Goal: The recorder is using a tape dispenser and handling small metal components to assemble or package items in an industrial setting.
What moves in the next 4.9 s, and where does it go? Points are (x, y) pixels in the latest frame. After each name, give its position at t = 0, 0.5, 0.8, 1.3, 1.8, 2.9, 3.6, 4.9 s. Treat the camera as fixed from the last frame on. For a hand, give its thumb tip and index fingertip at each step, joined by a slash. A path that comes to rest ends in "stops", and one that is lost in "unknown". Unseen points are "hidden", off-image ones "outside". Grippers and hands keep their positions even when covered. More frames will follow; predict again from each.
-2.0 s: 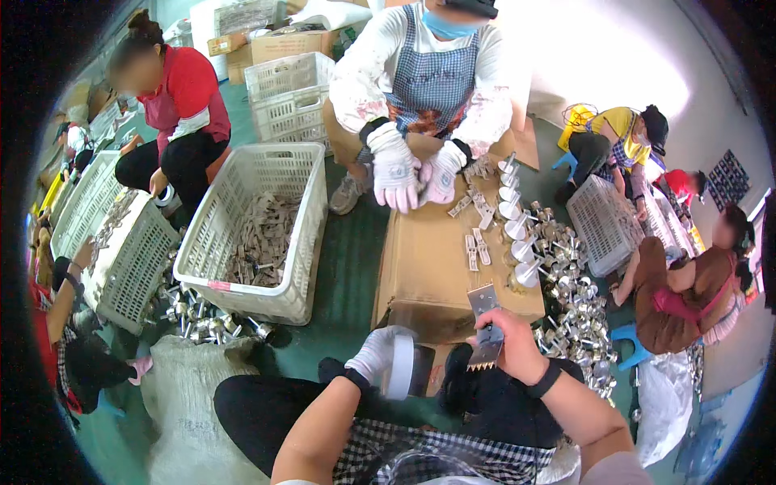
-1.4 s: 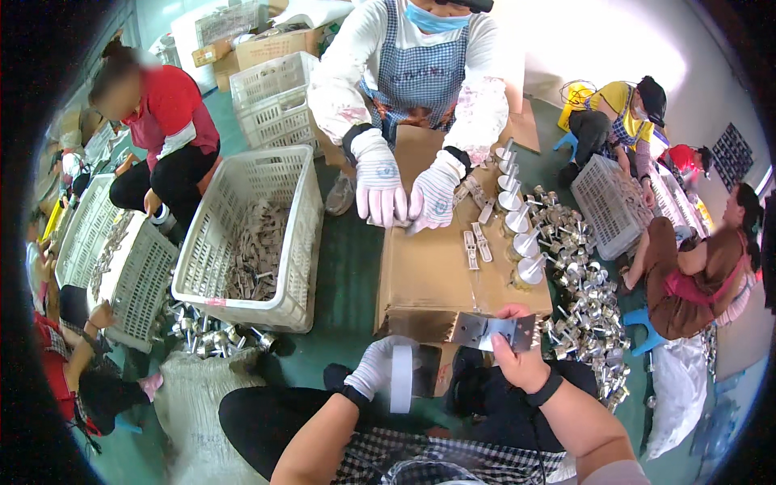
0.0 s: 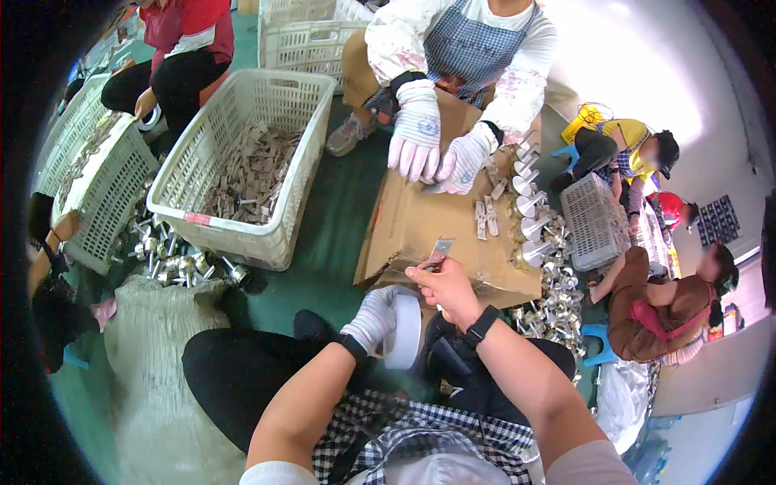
roll of clear tape: (403, 331) (403, 354) (423, 320) (380, 209) (415, 217) (409, 215) (414, 218) (415, 222)
serrated metal tape cutter: (436, 259) (434, 301) (534, 253) (463, 305) (382, 303) (375, 306) (394, 285) (395, 276)
left hand: (412, 315)/(413, 303) (402, 338)/(414, 327) (440, 302)/(440, 281) (401, 188)/(396, 162) (417, 184)/(421, 182) (417, 193)/(421, 178) (411, 178)/(419, 180) (411, 182)/(420, 186)
right hand: (411, 274)/(423, 273) (431, 314)/(446, 299) (508, 270)/(525, 257) (434, 344)/(456, 302) (394, 370)/(388, 340) (381, 342)/(386, 306) (400, 344)/(398, 330) (407, 347)/(397, 331)

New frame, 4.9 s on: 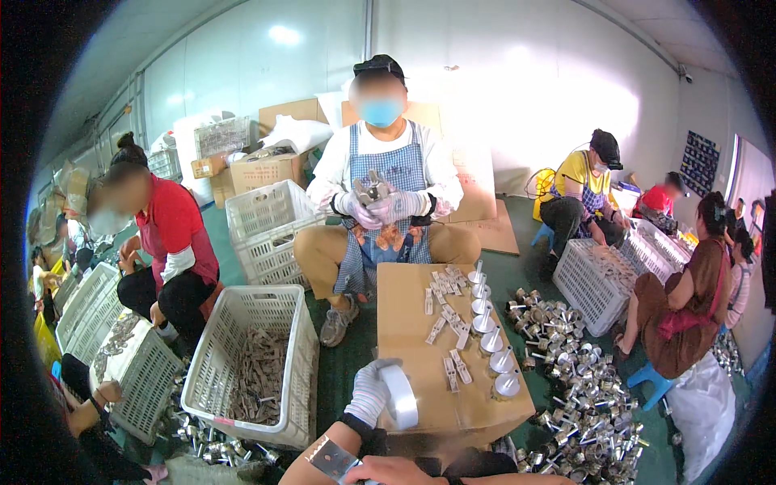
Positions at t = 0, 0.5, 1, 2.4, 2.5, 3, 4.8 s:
roll of clear tape: (399, 395) (401, 396) (405, 396) (421, 372) (413, 373) (403, 369) (399, 459)
serrated metal tape cutter: (341, 464) (341, 468) (341, 466) (442, 385) (434, 385) (426, 386) outside
left hand: (384, 365)/(394, 365) (384, 364)/(398, 364) (394, 366)/(401, 363) (409, 348)/(418, 345) (402, 348)/(409, 344) (403, 345)/(412, 343) (394, 439)/(403, 439)
right hand: outside outside outside (422, 414)/(431, 397) (418, 413)/(423, 396) (418, 412)/(409, 394) outside

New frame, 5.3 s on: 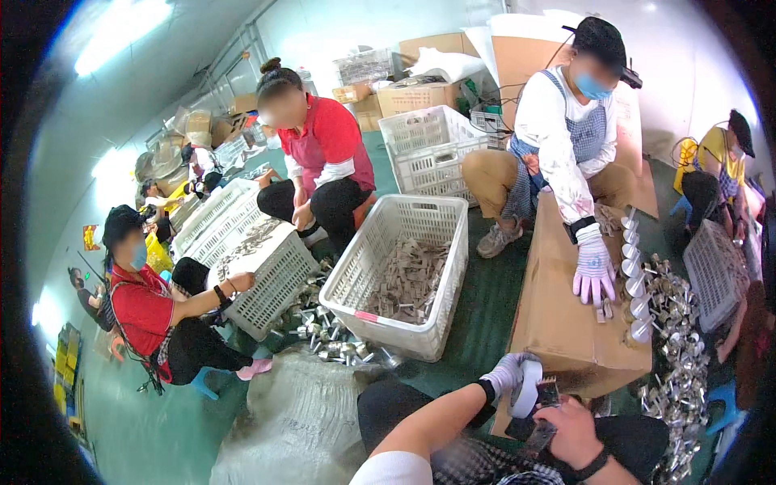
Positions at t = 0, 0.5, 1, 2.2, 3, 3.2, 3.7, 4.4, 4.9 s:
roll of clear tape: (527, 388) (516, 390) (510, 385) (525, 389) (519, 392) (519, 390) (519, 388) (523, 390) (528, 398)
serrated metal tape cutter: (544, 418) (535, 401) (525, 392) (518, 410) (523, 408) hidden hidden hidden hidden
left hand: (534, 368)/(540, 367) (521, 379)/(530, 371) (513, 382)/(521, 378) (533, 386)/(539, 382) (520, 380)/(529, 381) (520, 378)/(528, 380) (518, 377)/(528, 378) (529, 381)/(533, 379) (543, 379)/(546, 371)
right hand: (551, 432)/(541, 424) (546, 421)/(535, 409) (535, 411)/(520, 394) (530, 417)/(517, 403) (535, 422)/(520, 408) unknown

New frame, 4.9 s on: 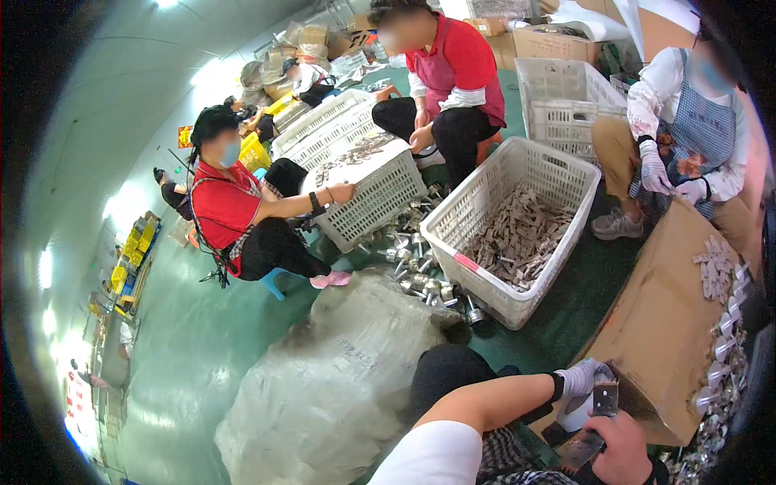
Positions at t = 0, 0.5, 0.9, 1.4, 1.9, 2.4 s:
left hand: (602, 394)/(609, 386) (600, 398)/(609, 385) (606, 391)/(606, 385) (605, 391)/(605, 384) (599, 394)/(602, 386) (587, 379)/(595, 380)

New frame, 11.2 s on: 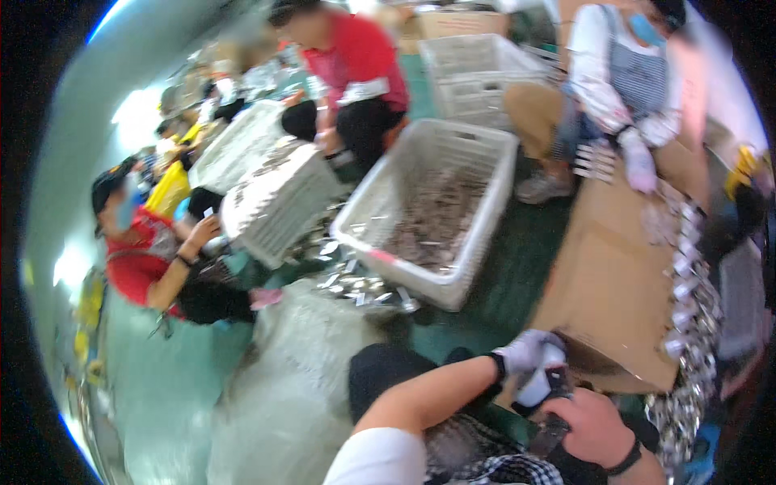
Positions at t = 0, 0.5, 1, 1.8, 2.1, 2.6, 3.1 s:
roll of clear tape: (540, 380) (527, 371) stops
serrated metal tape cutter: (557, 410) (543, 414) stops
left hand: (555, 368)/(563, 354) (536, 355)/(546, 353) (535, 347)/(542, 352) stops
right hand: (565, 431)/(554, 415) (548, 429)/(545, 420) stops

